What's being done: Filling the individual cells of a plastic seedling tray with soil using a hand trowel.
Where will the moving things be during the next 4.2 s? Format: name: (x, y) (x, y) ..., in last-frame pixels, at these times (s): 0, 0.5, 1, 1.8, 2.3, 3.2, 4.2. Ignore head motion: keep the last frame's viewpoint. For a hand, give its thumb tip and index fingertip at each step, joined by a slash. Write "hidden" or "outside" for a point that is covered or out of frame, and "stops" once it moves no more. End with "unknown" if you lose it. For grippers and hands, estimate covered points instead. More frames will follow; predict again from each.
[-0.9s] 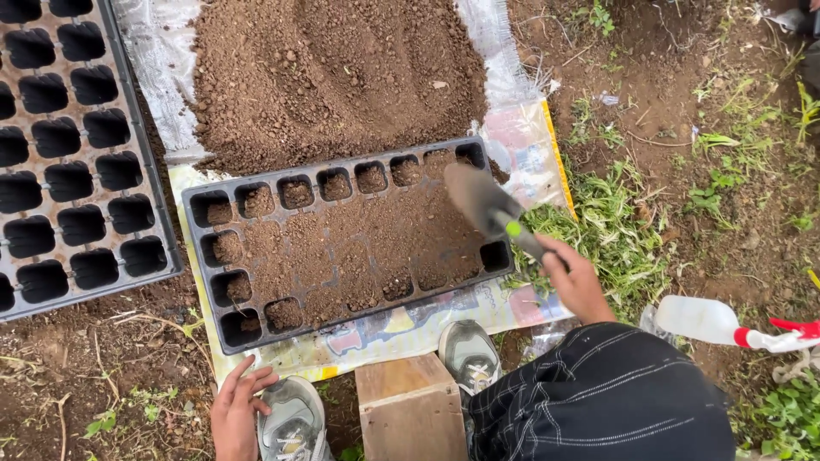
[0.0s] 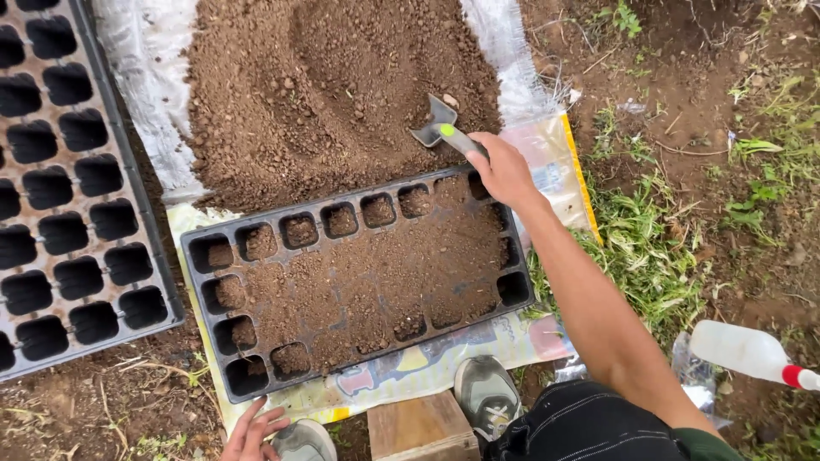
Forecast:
hand trowel with grey and green handle: (441, 127) (398, 94) (448, 128) (487, 251) (489, 185) (383, 103) (454, 143)
right hand: (470, 151)/(468, 134) (423, 117)/(418, 109) (493, 161)/(481, 139) (526, 276)/(528, 257) (539, 215)/(526, 195) (415, 122)/(411, 125) (499, 178)/(484, 158)

